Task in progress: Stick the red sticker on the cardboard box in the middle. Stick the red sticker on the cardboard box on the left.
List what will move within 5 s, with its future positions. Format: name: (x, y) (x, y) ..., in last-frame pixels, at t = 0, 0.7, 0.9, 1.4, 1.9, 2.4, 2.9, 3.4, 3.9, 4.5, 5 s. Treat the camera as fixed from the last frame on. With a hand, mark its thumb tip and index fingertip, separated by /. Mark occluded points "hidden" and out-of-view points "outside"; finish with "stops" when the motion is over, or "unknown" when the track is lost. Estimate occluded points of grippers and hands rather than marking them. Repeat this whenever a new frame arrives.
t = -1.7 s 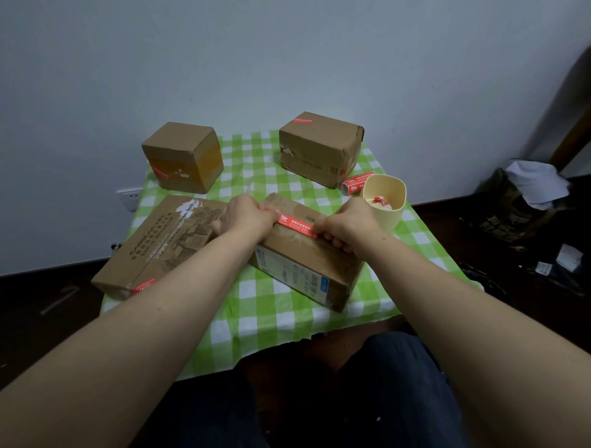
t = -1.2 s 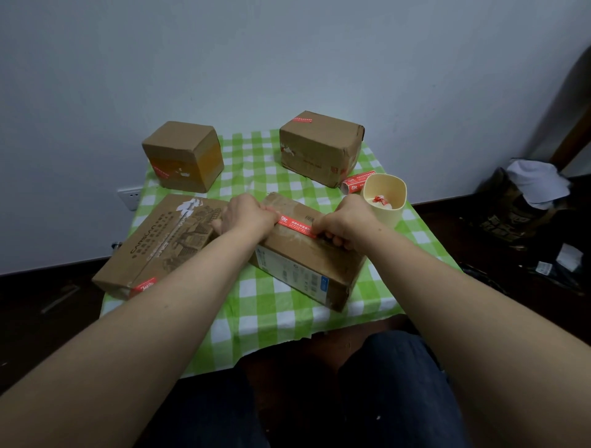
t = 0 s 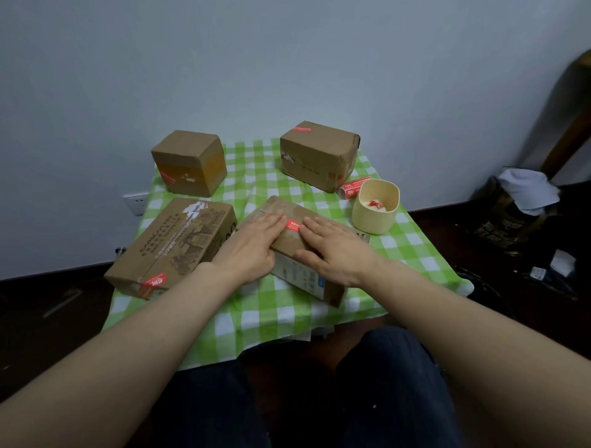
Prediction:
taped cardboard box with white and blue label: (297, 251) (297, 251) (297, 251) (297, 251) (297, 251) (296, 212) (265, 167) (259, 180) (267, 186) stops
flat printed Carslan cardboard box: (174, 248) (174, 248) (174, 248) (174, 248) (174, 248) (174, 248) (190, 252) (186, 250) (193, 234) (220, 217) (225, 266)
red sticker strip: (293, 225) (293, 225) (293, 225) (293, 225) (293, 225) (298, 187) (276, 148) (260, 162) stops
red sticker strip: hidden hidden hidden hidden hidden hidden hidden hidden hidden (232, 179) (246, 227)
left hand: (272, 243)/(288, 207) (276, 242)/(292, 199) (273, 250)/(291, 206) (277, 258)/(299, 210) (262, 253)/(279, 205) (236, 209)/(225, 174) (205, 195)/(200, 179) (220, 244)/(163, 207) (217, 229)/(191, 224) (190, 201)/(217, 211) (198, 278)/(215, 257)
right hand: (295, 250)/(298, 220) (307, 240)/(306, 225) (300, 252)/(301, 220) (300, 257)/(302, 222) (306, 263)/(308, 226) (318, 257)/(333, 194) (272, 193)/(296, 162) (264, 203)/(292, 175) (270, 225)/(274, 204) (241, 230)/(262, 209) (268, 221)/(279, 215)

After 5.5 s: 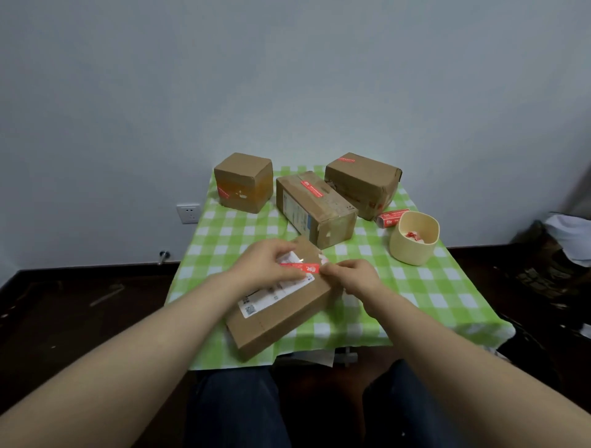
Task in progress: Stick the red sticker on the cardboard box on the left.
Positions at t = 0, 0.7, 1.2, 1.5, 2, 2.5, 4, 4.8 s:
left hand: (308, 275)/(298, 243) (311, 306)/(285, 246) (312, 306)/(287, 246) (312, 307)/(287, 248) (312, 307)/(285, 246) (311, 307)/(285, 247) (315, 266)/(310, 275) (313, 267)/(311, 276)
right hand: (321, 266)/(325, 269) (315, 271)/(309, 266) (318, 269)/(311, 263) (315, 272)/(306, 261) (314, 273)/(304, 269) (312, 271)/(303, 262) (321, 272)/(321, 254) (322, 273)/(323, 253)

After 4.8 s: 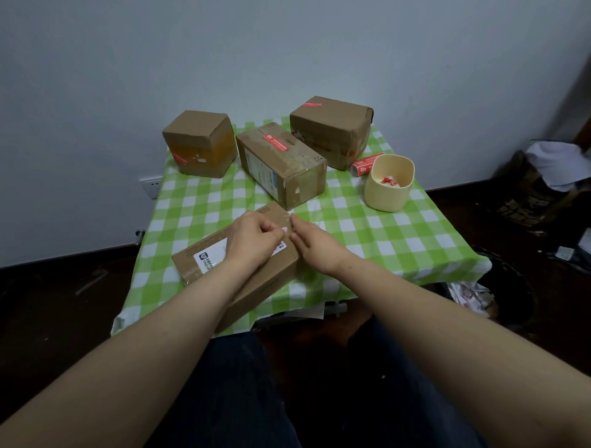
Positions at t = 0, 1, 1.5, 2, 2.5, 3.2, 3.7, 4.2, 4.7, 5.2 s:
red sticker strip: hidden hidden hidden (273, 240) (272, 237) (261, 234) (258, 232) stops
left hand: (281, 228)/(278, 238) (277, 230)/(277, 238) (277, 228)/(273, 238) (276, 227)/(271, 238) (276, 226)/(273, 236) (268, 216)/(268, 223) (258, 216)/(259, 221) (248, 216)/(255, 220) (246, 212)/(251, 221) (253, 212)/(253, 218)
right hand: (291, 233)/(292, 211) (291, 234)/(292, 212) (291, 234)/(292, 213) (291, 234)/(293, 213) (291, 234)/(292, 213) (291, 234)/(292, 212) (277, 235)/(271, 216) (275, 242)/(270, 222) (275, 240)/(268, 220) (271, 235)/(261, 200)

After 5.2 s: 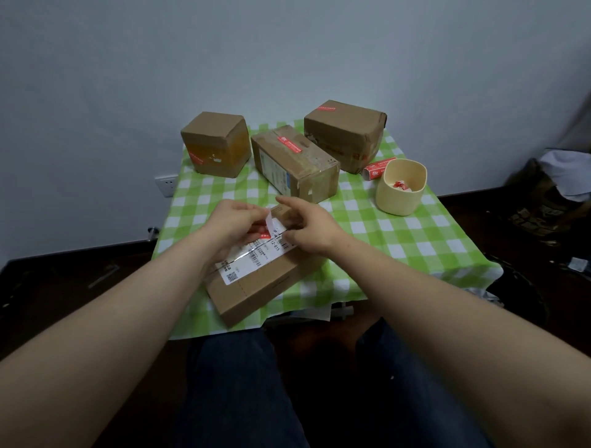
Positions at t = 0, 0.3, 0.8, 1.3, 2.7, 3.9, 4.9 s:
red sticker strip: (268, 230) (270, 227) (263, 231) (268, 235) (273, 236) (279, 237) (280, 238)
left hand: (268, 212)/(268, 217) (275, 203)/(273, 212) (245, 239)/(246, 218) (264, 248)/(255, 218) (267, 250)/(253, 217) (266, 249)/(253, 221) (265, 251)/(256, 232)
right hand: (285, 234)/(276, 199) (278, 222)/(271, 214) (254, 242)/(268, 218) (273, 229)/(285, 225) (262, 226)/(259, 226) (257, 238)/(257, 231) (256, 235)/(258, 223)

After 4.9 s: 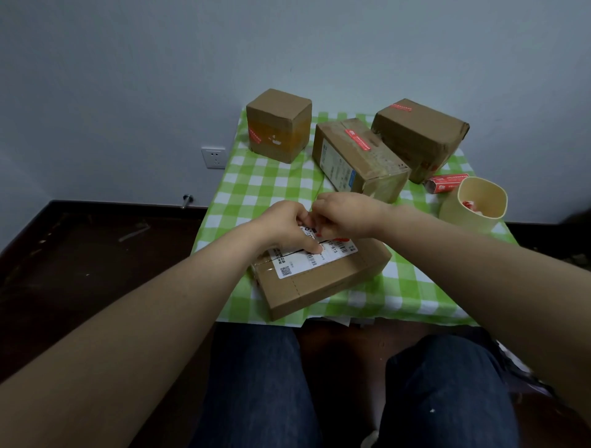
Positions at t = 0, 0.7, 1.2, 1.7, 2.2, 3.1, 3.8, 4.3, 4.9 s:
red sticker strip: (337, 239) (334, 234) (334, 233) (332, 230) (331, 229) (331, 225) (340, 213) (358, 212) (377, 209)
left hand: (322, 250)/(314, 228) (319, 230)/(311, 232) (325, 226)/(309, 228) (325, 222)/(309, 227) (324, 222)/(308, 228) (321, 218)/(311, 226) (318, 208)/(319, 211) (337, 210)/(330, 211) (345, 209)/(349, 210)
right hand: (314, 231)/(316, 218) (345, 220)/(329, 225) (350, 233)/(346, 228) (347, 228)/(348, 225) (347, 225)/(347, 223) (348, 223)/(349, 220) (371, 230)/(364, 224) (377, 226)/(382, 209) (398, 211)/(396, 208)

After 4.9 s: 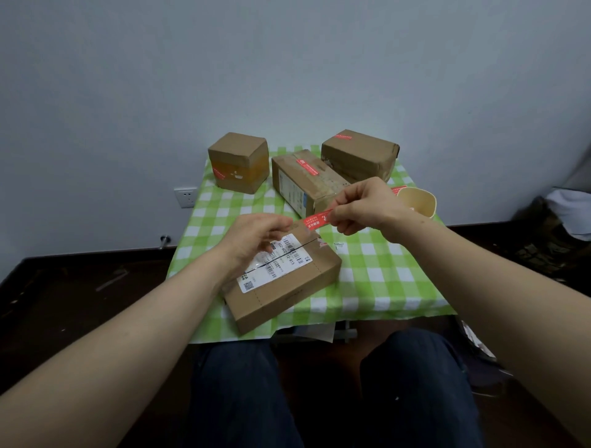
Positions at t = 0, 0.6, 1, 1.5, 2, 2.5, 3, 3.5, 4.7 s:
flat printed Carslan cardboard box: (278, 276) (278, 276) (278, 276) (278, 276) (278, 276) (276, 275) (293, 252) (288, 219) (308, 225)
red sticker strip: (317, 221) (314, 226) (313, 228) (334, 227) (325, 227) (340, 219) hidden hidden hidden
left hand: (290, 224)/(294, 225) (297, 232)/(297, 229) (299, 240)/(294, 238) (292, 244)/(284, 242) (340, 245)/(309, 228) (307, 289)/(271, 227) (305, 259)/(299, 233) (274, 212)/(300, 218) (286, 251)/(290, 205)
right hand: (333, 220)/(331, 218) (334, 222)/(334, 221) (332, 223)/(332, 223) (341, 227)/(343, 225) (323, 227)/(335, 226) (348, 224)/(346, 218) (339, 196)/(348, 179) (291, 234)/(336, 190) (337, 169)/(342, 177)

